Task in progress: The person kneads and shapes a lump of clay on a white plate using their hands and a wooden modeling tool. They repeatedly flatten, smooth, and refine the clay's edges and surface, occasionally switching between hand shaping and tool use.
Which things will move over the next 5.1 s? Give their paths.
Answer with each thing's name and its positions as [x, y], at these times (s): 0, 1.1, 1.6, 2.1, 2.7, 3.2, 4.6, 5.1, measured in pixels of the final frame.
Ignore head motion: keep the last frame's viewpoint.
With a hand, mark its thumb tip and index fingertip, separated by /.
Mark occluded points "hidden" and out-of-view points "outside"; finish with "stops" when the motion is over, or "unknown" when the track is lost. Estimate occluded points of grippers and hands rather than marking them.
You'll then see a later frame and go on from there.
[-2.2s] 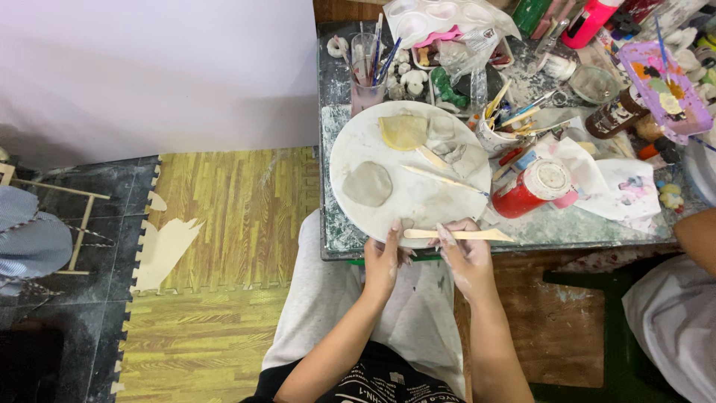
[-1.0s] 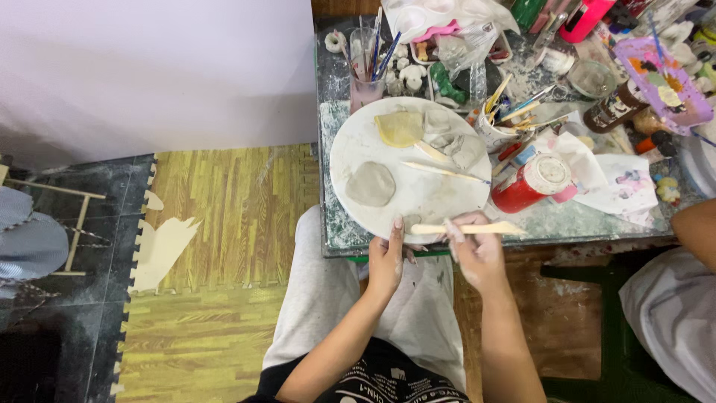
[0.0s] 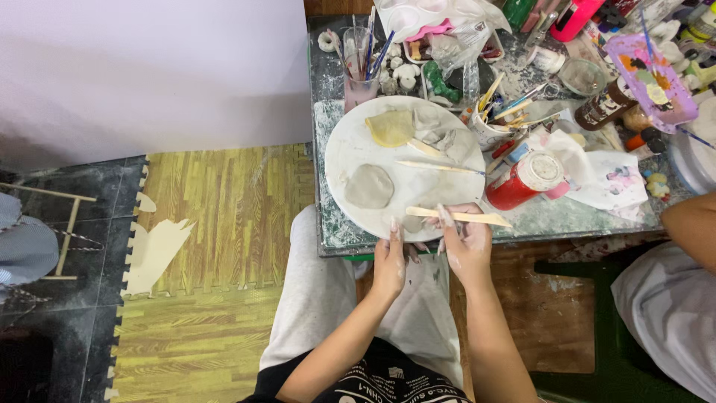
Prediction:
wooden modeling tool: [459, 216] [468, 225] [469, 225] [480, 230] [496, 211] [475, 217] [464, 221] [470, 218]
flattened gray clay disc: [368, 186] [368, 186] [368, 186] [368, 186] [378, 193] [406, 207] [420, 208] [420, 208]
left hand: [395, 218]/[419, 235] [399, 217]/[422, 227] [412, 214]/[424, 226] [414, 215]/[420, 219] [360, 207]/[363, 194] [371, 229]/[362, 203] [397, 246]/[386, 222] [397, 244]/[386, 220]
right hand: [443, 217]/[444, 216] [451, 219]/[454, 219] [452, 218]/[459, 218] [468, 220]/[470, 222] [491, 206]/[490, 202] [461, 213]/[468, 211] [448, 212]/[452, 215] [453, 212]/[460, 212]

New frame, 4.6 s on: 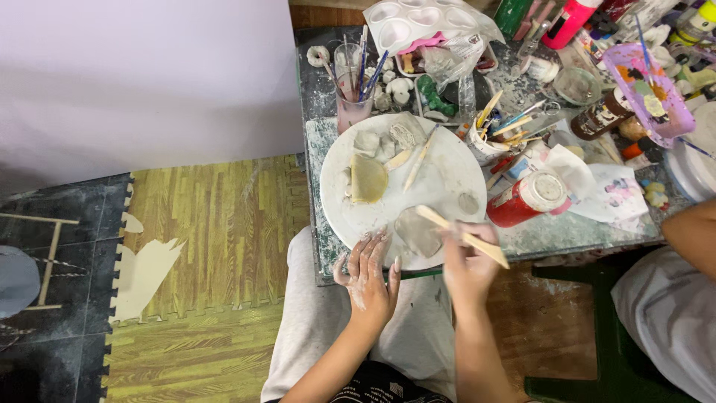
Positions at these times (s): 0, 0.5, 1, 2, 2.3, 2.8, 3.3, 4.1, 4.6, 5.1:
wooden modeling tool: [463, 235] [469, 232] [472, 235] [471, 240] [466, 237] [471, 230] [485, 219] [464, 207] [490, 220] [474, 228]
left hand: [396, 263]/[384, 239] [395, 261]/[383, 237] [396, 261]/[383, 238] [398, 258]/[385, 236] [397, 259]/[385, 235] [393, 259]/[380, 234] [401, 241]/[392, 198] [399, 233]/[396, 190] [406, 231]/[416, 184] [409, 237]/[411, 180]
right hand: [447, 227]/[451, 230] [451, 227]/[458, 226] [451, 231]/[459, 233] [453, 233]/[463, 237] [450, 228]/[454, 231] [454, 220]/[460, 223] [473, 203]/[479, 216] [451, 194]/[458, 211] [484, 206]/[487, 217] [463, 218]/[468, 227]

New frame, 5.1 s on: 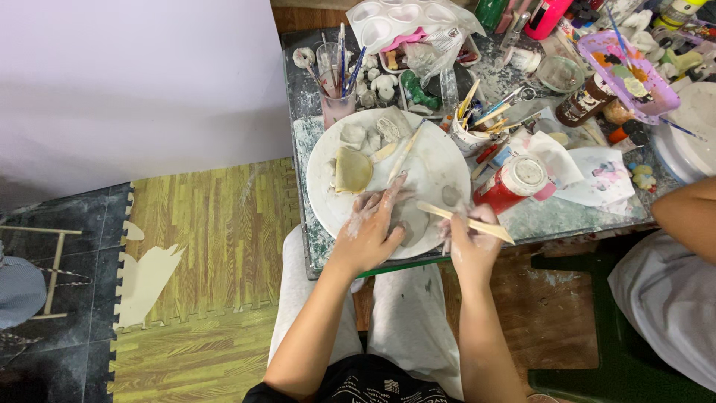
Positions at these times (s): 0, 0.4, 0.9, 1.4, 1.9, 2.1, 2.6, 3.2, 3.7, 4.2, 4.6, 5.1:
wooden modeling tool: [467, 221] [480, 220] [488, 230] [492, 235] [474, 261] [482, 260] [511, 253] [548, 272] [526, 265] [431, 263] [433, 259] [440, 250]
flattened gray clay disc: [406, 222] [406, 222] [406, 222] [406, 222] [406, 222] [406, 222] [423, 208] [401, 219] [380, 219] stops
left hand: [401, 231]/[400, 175] [400, 232]/[414, 185] [369, 240]/[360, 201] [377, 246]/[374, 212] [377, 257]/[376, 230] [381, 260]/[366, 232] [411, 274]/[417, 255] [382, 241]/[373, 208] [375, 257]/[382, 226] [350, 262]/[365, 230] stops
right hand: [455, 211]/[460, 220] [474, 207]/[472, 212] [474, 224]/[476, 224] [479, 227]/[482, 222] [466, 263]/[462, 253] [475, 259]/[481, 242] [525, 246]/[517, 230] [540, 265]/[534, 245] [515, 250]/[516, 242] [413, 265]/[408, 257] [408, 257]/[407, 251] [420, 254]/[418, 243]

